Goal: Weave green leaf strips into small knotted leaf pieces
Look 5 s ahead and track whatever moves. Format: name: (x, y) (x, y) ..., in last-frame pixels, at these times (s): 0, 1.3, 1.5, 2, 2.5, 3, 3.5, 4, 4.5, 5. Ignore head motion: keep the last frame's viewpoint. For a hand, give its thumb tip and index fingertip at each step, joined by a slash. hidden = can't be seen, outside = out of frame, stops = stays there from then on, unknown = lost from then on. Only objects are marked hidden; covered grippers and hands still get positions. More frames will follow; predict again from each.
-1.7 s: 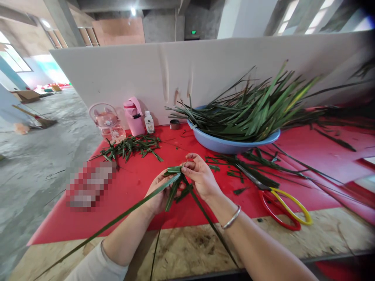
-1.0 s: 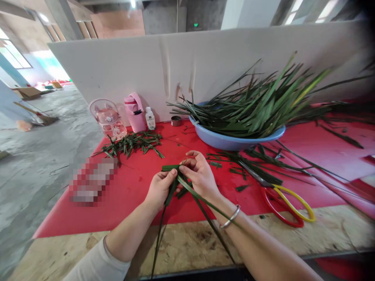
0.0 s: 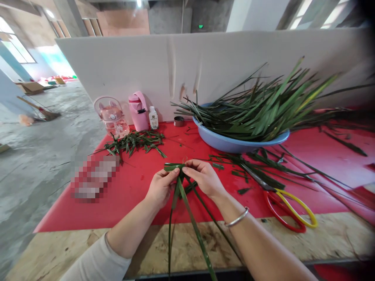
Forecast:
woven green leaf piece with long strips: (178, 169) (179, 166) (178, 167) (174, 165) (171, 164) (170, 164) (171, 165) stops
left hand: (179, 169)/(179, 170) (184, 175)/(181, 168) (183, 173)/(181, 169) (174, 165)/(174, 171) (173, 165)/(173, 170) (171, 164)/(170, 168) (174, 165)/(174, 171) (178, 169)/(177, 174) (180, 170)/(181, 175) (178, 169)/(178, 171)
right hand: (182, 169)/(183, 169) (183, 165)/(187, 168) (182, 169)/(188, 170) (180, 168)/(183, 170) (176, 175)/(174, 167) (175, 170)/(174, 168) (181, 170)/(177, 170) (180, 170)/(185, 161) (180, 172)/(187, 156) (179, 169)/(184, 167)

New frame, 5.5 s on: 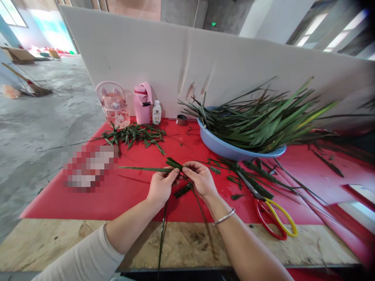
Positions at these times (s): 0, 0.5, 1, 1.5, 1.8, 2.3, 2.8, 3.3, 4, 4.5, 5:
right hand: (184, 168)/(185, 166) (182, 170)/(183, 169) (183, 170)/(184, 167) (183, 170)/(185, 168) (186, 169)/(188, 161) (183, 169)/(185, 169) (185, 168)/(190, 168) (199, 162)/(188, 155) (187, 165)/(183, 163) (179, 173)/(173, 167) (184, 163)/(182, 169)

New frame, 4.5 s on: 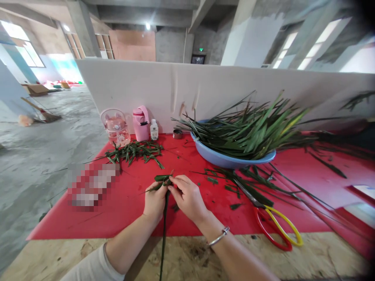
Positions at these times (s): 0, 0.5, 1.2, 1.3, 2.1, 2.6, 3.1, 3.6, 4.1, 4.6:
woven green leaf piece with long strips: (166, 180) (170, 180) (173, 181) (172, 181) (167, 179) (171, 180) (168, 178) (170, 179) (173, 183) (167, 178)
right hand: (173, 185)/(168, 179) (178, 175)/(177, 180) (180, 175)/(176, 172) (179, 176)/(175, 173) (174, 188)/(170, 171) (181, 177)/(177, 174) (176, 182)/(176, 176) (178, 182)/(172, 175) (180, 176)/(178, 174) (174, 182)/(174, 179)

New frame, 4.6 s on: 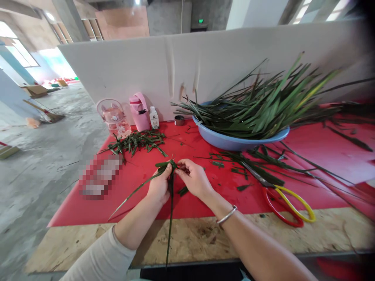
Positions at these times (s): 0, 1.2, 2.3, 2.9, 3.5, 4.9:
left hand: (174, 164)/(171, 166) (173, 164)/(172, 166) (175, 166)/(174, 166) (177, 168)/(177, 167) (177, 168)/(179, 168) (175, 166)/(175, 168)
right hand: (177, 168)/(177, 166) (177, 168)/(176, 173) (179, 168)/(178, 173) (180, 169)/(180, 174) (179, 168)/(182, 172) (194, 164)/(191, 162)

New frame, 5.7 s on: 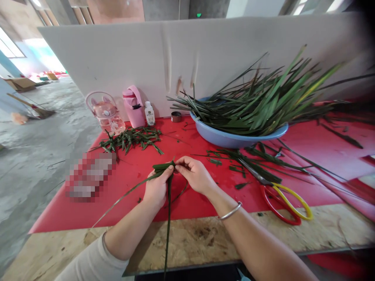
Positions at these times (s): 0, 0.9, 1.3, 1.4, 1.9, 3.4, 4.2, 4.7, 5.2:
woven green leaf piece with long strips: (169, 167) (170, 167) (176, 171) (176, 171) (169, 167) (176, 159) (161, 158) (173, 168) (173, 169)
left hand: (174, 166)/(172, 165) (175, 166)/(173, 164) (179, 170)/(180, 170) (179, 170)/(180, 169) (173, 166)/(171, 164) (172, 162)/(167, 157) (162, 157)/(161, 160) (175, 165)/(175, 168) (175, 166)/(178, 169)
right hand: (176, 166)/(175, 166) (177, 166)/(176, 159) (180, 162)/(180, 162) (180, 161)/(181, 163) (177, 169)/(173, 164) (172, 167)/(170, 165) (184, 166)/(176, 157) (180, 172)/(172, 172) (179, 173)/(174, 172)

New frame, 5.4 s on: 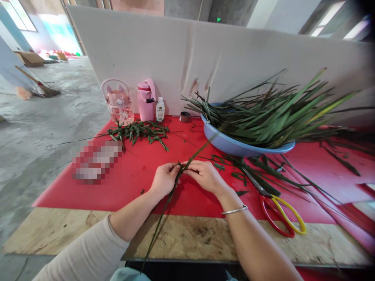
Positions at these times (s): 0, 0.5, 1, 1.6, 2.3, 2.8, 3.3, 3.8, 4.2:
woven green leaf piece with long strips: (181, 168) (181, 166) (183, 165) (184, 166) (175, 159) (176, 160) (178, 166) (178, 166) (181, 167)
left hand: (182, 165)/(184, 170) (181, 165)/(185, 168) (185, 166)/(186, 168) (183, 164)/(182, 169) (176, 159)/(175, 163) (177, 158)/(175, 166) (180, 164)/(182, 170) (179, 162)/(178, 172) (185, 167)/(187, 170)
right hand: (185, 172)/(181, 172) (183, 166)/(180, 167) (184, 166)/(189, 162) (184, 169)/(186, 161) (175, 169)/(175, 167) (179, 167)/(175, 166) (183, 167)/(182, 165) (184, 169)/(183, 172) (186, 168)/(185, 171)

